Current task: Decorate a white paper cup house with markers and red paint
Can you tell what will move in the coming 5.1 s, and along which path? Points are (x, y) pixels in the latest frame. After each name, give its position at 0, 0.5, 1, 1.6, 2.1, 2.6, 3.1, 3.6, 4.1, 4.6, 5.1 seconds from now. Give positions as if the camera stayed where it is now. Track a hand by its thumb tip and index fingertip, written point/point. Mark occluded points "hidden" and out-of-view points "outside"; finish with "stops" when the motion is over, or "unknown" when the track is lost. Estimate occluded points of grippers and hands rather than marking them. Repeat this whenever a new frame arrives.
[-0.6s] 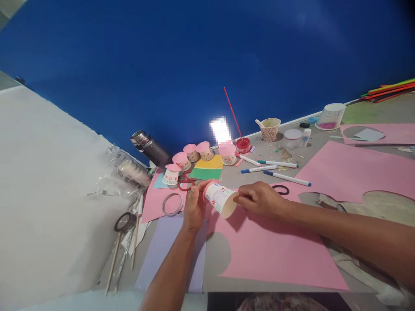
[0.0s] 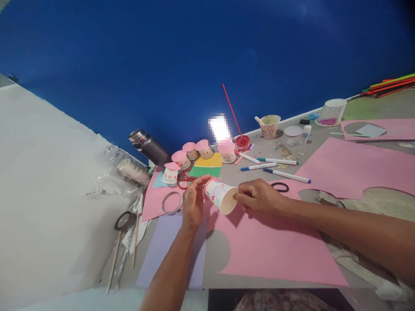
decorated paper cup house with pink roof: (221, 196) (222, 189) (228, 170) (223, 175) (210, 176) (161, 150) (134, 189) (143, 181) (152, 175) stops
pink paper sheet with small round cutout: (276, 242) (276, 242) (276, 242) (276, 242) (276, 242) (276, 242) (276, 242) (276, 242) (276, 242) (276, 242) (268, 227)
left hand: (191, 184)/(208, 177) (193, 190)/(201, 172) (224, 190)/(229, 195) (218, 190)/(217, 199) (209, 189)/(203, 197) (165, 164)/(162, 173) (128, 194)/(136, 192) unknown
right hand: (237, 195)/(248, 208) (235, 194)/(246, 203) (241, 176)/(249, 185) (240, 185)/(242, 193) (240, 186)/(246, 193) (245, 195)/(251, 203) (245, 196)/(249, 203) (246, 197)/(248, 204) (245, 197)/(248, 202) (255, 164)/(256, 169) (271, 193)/(274, 193)

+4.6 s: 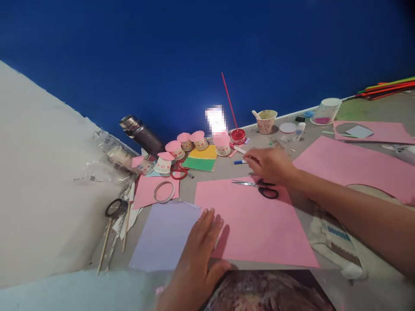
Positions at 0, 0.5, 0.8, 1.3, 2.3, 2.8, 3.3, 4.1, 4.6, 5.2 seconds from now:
pink paper sheet with small round cutout: (256, 223) (254, 216) (251, 215) (251, 215) (251, 215) (251, 215) (251, 211) (239, 220) (238, 226) (233, 221)
lavender paper sheet: (165, 235) (165, 235) (165, 235) (157, 236) (151, 220) stops
black-handled scissors: (259, 186) (257, 182) (255, 183) (254, 182) (258, 179) (259, 179) (262, 180) (266, 168) (264, 170) (266, 164)
left hand: (223, 257)/(220, 219) (262, 264)/(251, 217) (244, 253)/(235, 211) (184, 232)/(180, 210) (164, 201)/(164, 203) (164, 217)/(162, 210) (245, 233)/(246, 210) (236, 251)/(241, 223) (235, 232)/(222, 203) (200, 187)/(194, 182)
right hand: (248, 157)/(249, 162) (261, 185)/(263, 186) (262, 184)/(263, 186) (262, 185)/(263, 187) (260, 183)/(260, 184) (260, 183)/(260, 184) (268, 184)/(268, 182) (269, 172)/(269, 173) (268, 175)/(268, 175) (268, 167)/(267, 167)

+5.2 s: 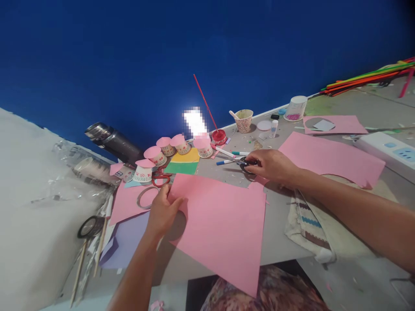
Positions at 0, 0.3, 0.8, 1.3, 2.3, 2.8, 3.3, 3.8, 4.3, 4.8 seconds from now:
pink paper sheet with small round cutout: (219, 225) (219, 208) (217, 209) (216, 222) (210, 203) (205, 221) stops
black-handled scissors: (243, 164) (244, 160) (246, 160) (241, 170) (243, 165) (237, 167) (235, 169) (236, 170) (234, 172) (231, 170)
left hand: (183, 193)/(177, 190) (192, 175)/(192, 164) (245, 256)/(243, 203) (234, 297)/(246, 231) (250, 224)/(243, 188) unknown
right hand: (248, 167)/(248, 166) (250, 159)/(249, 158) (249, 162)/(249, 160) (247, 174)/(246, 172) (251, 168)/(254, 171) (247, 169)/(251, 174) (241, 174)/(251, 182) (243, 174)/(253, 181) (246, 174)/(244, 176) (223, 186)/(235, 194)

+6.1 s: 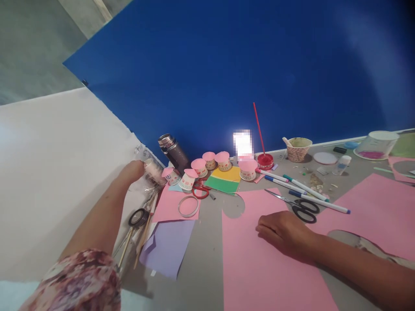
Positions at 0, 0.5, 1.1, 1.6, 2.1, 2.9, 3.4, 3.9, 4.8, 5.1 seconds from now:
plain white paper cup: hidden hidden hidden (250, 199) (266, 200) (259, 212) (255, 209) (261, 203) (244, 195) (244, 193)
left hand: (152, 163)/(149, 159) (139, 166)/(137, 165) (128, 161)/(123, 158) (237, 205)/(239, 200) (253, 206)/(249, 202) (250, 199)/(255, 201) (241, 195)/(249, 197) (249, 199)/(247, 192) (238, 191)/(243, 191) (233, 189)/(242, 190)
right hand: (258, 225)/(270, 238) (258, 228)/(270, 239) (259, 228)/(268, 239) (269, 212)/(255, 193) (265, 217)/(258, 199) (271, 210)/(275, 220) (265, 216)/(277, 228) (268, 206)/(283, 221) (262, 248)/(266, 249) (265, 246)/(268, 252)

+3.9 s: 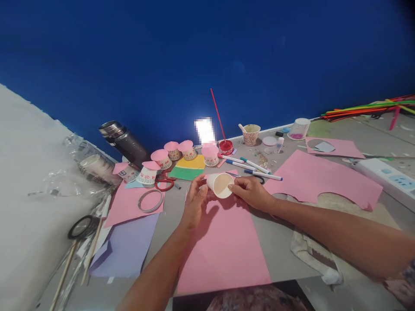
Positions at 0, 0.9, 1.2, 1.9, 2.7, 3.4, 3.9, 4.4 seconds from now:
plain white paper cup: (220, 185) (207, 181) (206, 179) (218, 185) (218, 193) (211, 190) (208, 192) (213, 190)
left hand: (209, 182)/(208, 177) (200, 178)/(206, 177) (196, 176)/(205, 176) (223, 198)/(204, 174) (219, 192)/(214, 186) (211, 189)/(208, 179) (204, 188)/(208, 181) (209, 184)/(210, 176)
right hand: (226, 186)/(238, 196) (223, 223)/(227, 223) (225, 221)/(229, 225) (231, 191)/(237, 198) (234, 195)/(239, 201) (228, 201)/(233, 203) (236, 285)/(237, 281) (242, 260)/(246, 262)

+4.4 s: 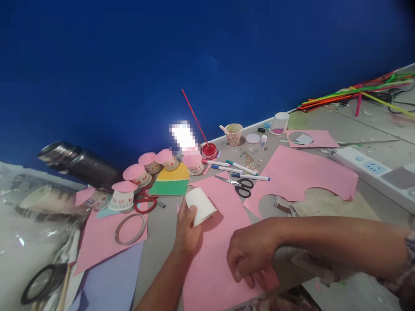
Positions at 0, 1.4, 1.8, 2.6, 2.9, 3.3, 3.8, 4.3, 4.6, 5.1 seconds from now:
plain white paper cup: (200, 206) (201, 195) (203, 195) (200, 192) (202, 192) (203, 192) (202, 192) (197, 194) (198, 205) (198, 205)
white marker with blue ends: (228, 169) (228, 169) (228, 169) (228, 169) (228, 169) (228, 169) (228, 169) (227, 169) (225, 182) (252, 157)
blue marker cap: hidden hidden hidden hidden hidden hidden hidden (215, 167) (204, 186) (184, 213)
left hand: (195, 202)/(196, 189) (198, 192)/(197, 182) (200, 190)/(199, 179) (210, 195)/(197, 180) (211, 196)/(200, 181) (212, 196)/(200, 180) (212, 196)/(199, 181) (205, 193)/(192, 178) (203, 194)/(205, 179) (186, 215)/(189, 216)
right hand: (241, 282)/(246, 286) (225, 248)/(224, 252) (226, 248)/(225, 253) (248, 164)/(250, 167) (247, 170)/(250, 169) (249, 168)/(251, 168) (240, 166)/(241, 168) (234, 171)/(235, 170) (232, 181)/(232, 181) (242, 158)/(244, 164)

